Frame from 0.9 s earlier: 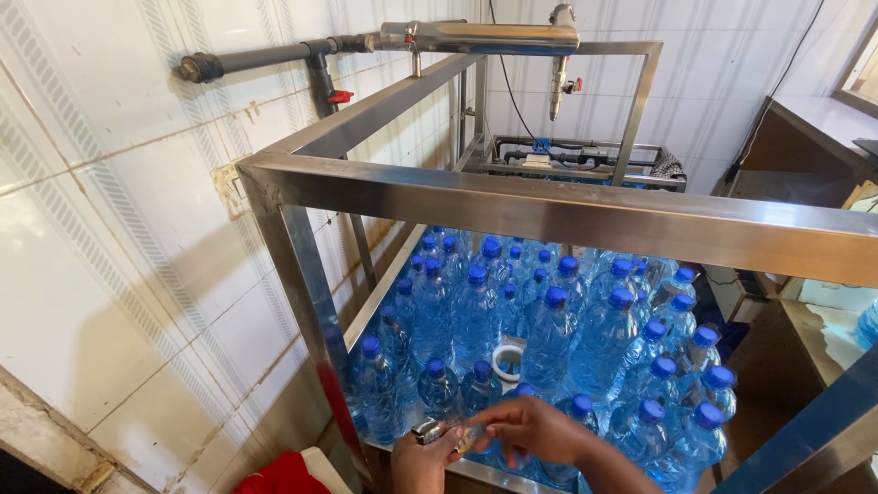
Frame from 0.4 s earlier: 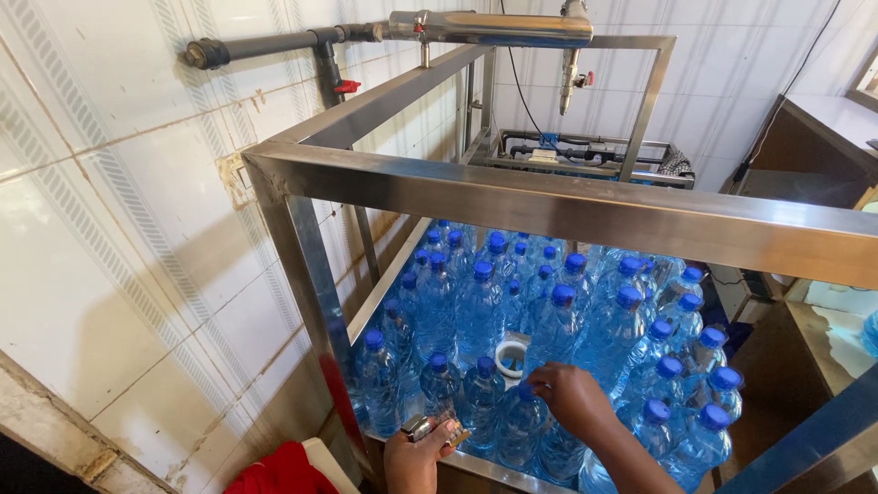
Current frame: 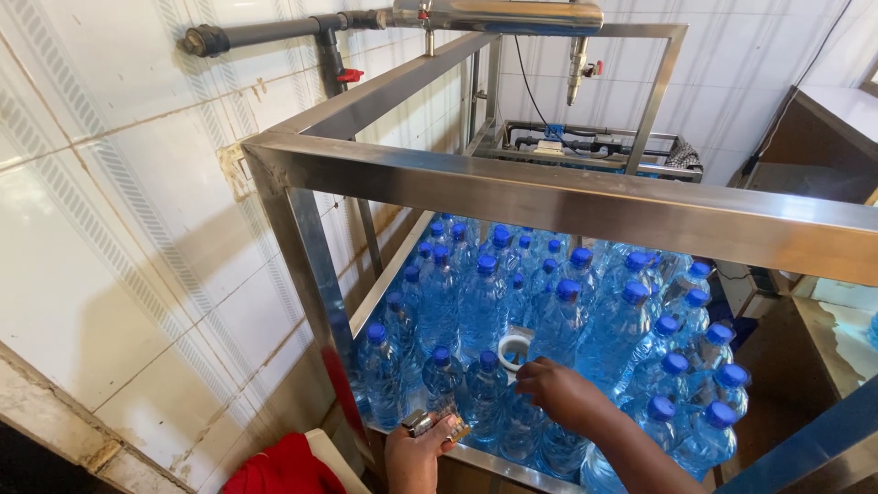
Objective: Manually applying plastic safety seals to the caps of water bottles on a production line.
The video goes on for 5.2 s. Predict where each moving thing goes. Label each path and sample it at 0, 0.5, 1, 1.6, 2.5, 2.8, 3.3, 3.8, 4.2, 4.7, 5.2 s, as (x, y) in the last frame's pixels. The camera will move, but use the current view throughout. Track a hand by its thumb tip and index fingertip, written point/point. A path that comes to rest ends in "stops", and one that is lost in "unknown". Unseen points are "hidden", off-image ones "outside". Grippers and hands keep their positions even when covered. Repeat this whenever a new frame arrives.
bunch of shiny safety seals: (434, 423) (433, 426) (435, 420) (447, 426) (468, 432) (467, 433) (456, 433) (454, 434) (453, 437) (442, 439) (443, 452)
small plastic safety seal: hidden hidden hidden (480, 420) (596, 397) (590, 395) (585, 386) (584, 386) (581, 386) (593, 398) (593, 398)
left hand: (449, 413)/(444, 417) (451, 414)/(445, 417) (450, 411)/(440, 410) (472, 414)/(470, 418) (488, 423)/(483, 429) (486, 422)/(479, 430) (473, 420)/(469, 429) (473, 422)/(469, 429) (471, 422)/(468, 428) (459, 427)/(461, 427) (434, 454)/(464, 438)
right hand: (532, 402)/(514, 394) (531, 413)/(512, 367) (526, 404)/(525, 366) (476, 418)/(479, 422) (602, 410)/(594, 394) (594, 400)/(589, 390) (593, 402)/(577, 376) (583, 413)/(582, 396) (599, 405)/(578, 391) (502, 438)/(504, 416) (469, 450)/(473, 450)

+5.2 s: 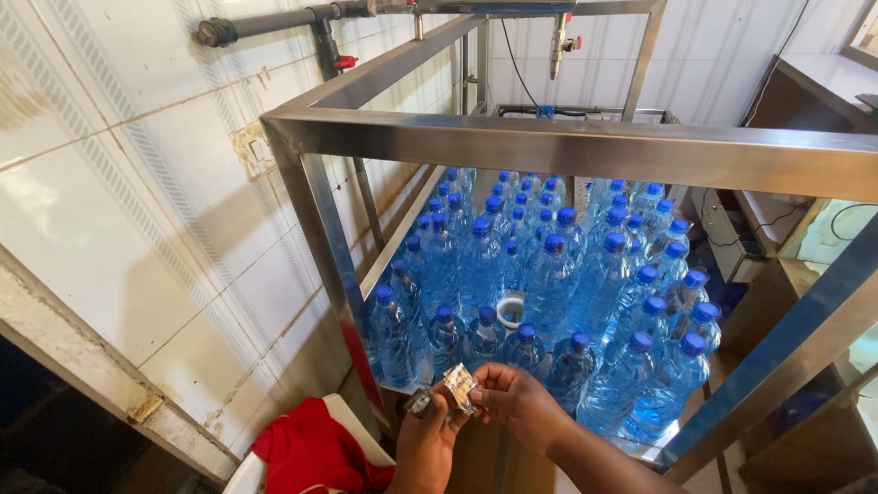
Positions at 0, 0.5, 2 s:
bunch of shiny safety seals: (447, 392) (470, 429) (642, 481)
left hand: (439, 392)/(465, 382) (469, 405)/(492, 402) (616, 448)/(638, 460)
right hand: (470, 390)/(474, 390) (489, 430)/(481, 425) outside

